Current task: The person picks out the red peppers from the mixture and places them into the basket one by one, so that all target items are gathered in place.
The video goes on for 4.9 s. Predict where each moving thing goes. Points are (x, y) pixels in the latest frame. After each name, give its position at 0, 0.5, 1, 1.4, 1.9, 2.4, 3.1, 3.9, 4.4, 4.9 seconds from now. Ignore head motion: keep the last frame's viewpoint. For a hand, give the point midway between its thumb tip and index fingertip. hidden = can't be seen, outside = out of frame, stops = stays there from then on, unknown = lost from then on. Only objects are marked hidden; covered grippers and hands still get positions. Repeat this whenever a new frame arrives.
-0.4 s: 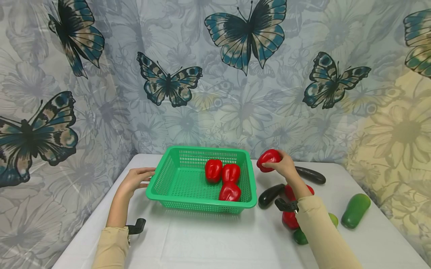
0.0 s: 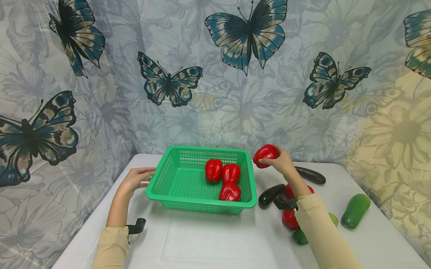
red bell pepper: (266, 156) (260, 153) (254, 153) (244, 155) (229, 164) (212, 182) (207, 189) stops
right hand: (274, 153) (268, 149) (262, 149) (254, 151) (236, 160) (222, 174) (218, 183) (222, 175) (229, 172) (241, 167)

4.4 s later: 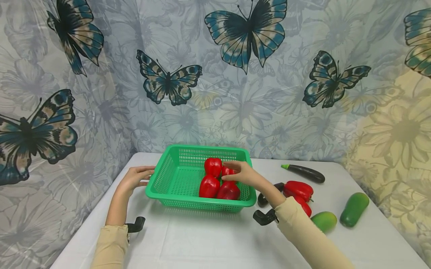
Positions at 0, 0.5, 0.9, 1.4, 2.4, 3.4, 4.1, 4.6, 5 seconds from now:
elongated red bell pepper: (299, 191) (299, 191) (299, 191) (299, 191) (299, 191) (303, 188) (305, 188) (306, 190) (305, 184)
right hand: (229, 170) (241, 166) (264, 163) (292, 170) (315, 185) (314, 184) (316, 183) (314, 186) (313, 181)

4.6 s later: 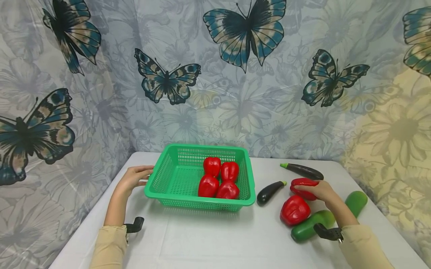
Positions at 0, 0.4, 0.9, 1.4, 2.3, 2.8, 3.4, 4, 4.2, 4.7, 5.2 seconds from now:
elongated red bell pepper: (305, 189) (304, 183) (298, 173) (287, 166) (258, 156) (242, 153) (228, 152) (213, 156) (209, 158) (199, 161) (194, 166)
right hand: (313, 185) (312, 179) (306, 169) (295, 163) (265, 152) (249, 150) (233, 150) (218, 152) (214, 154) (204, 158) (197, 163)

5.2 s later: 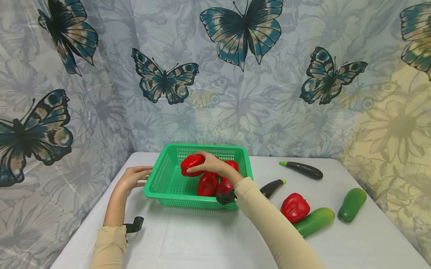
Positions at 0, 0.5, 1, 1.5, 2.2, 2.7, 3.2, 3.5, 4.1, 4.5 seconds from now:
elongated red bell pepper: (193, 165) (191, 168) (190, 172) (189, 178) (185, 185) stops
right hand: (196, 162) (195, 165) (193, 170) (191, 178) (189, 186) (187, 184) (185, 179) (186, 176) (195, 173) (206, 169)

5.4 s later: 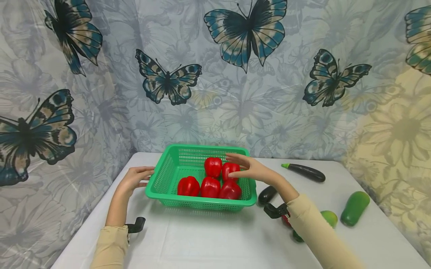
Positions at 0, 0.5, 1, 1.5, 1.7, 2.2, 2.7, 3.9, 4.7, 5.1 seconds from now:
wide red bell pepper: (286, 220) (286, 220) (286, 220) (286, 220) (286, 220) (296, 210) (294, 208) (291, 200) (285, 186) (281, 179)
right hand: (233, 165) (258, 168) (282, 175) (303, 189) (307, 194) (306, 204) (300, 204) (298, 197) (292, 183) (288, 175)

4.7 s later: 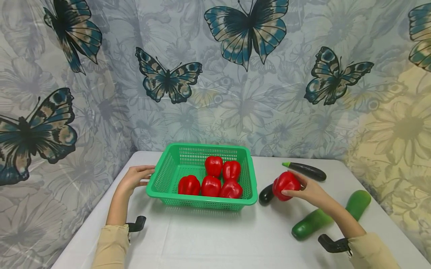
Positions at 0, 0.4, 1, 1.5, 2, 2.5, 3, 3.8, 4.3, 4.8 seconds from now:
wide red bell pepper: (286, 186) (282, 179) (269, 167) (256, 160) (241, 155) (224, 152) (212, 154) (204, 156) (200, 156) (196, 159)
right hand: (293, 182) (289, 173) (277, 163) (263, 155) (246, 150) (229, 148) (217, 148) (207, 150) (203, 151) (198, 154)

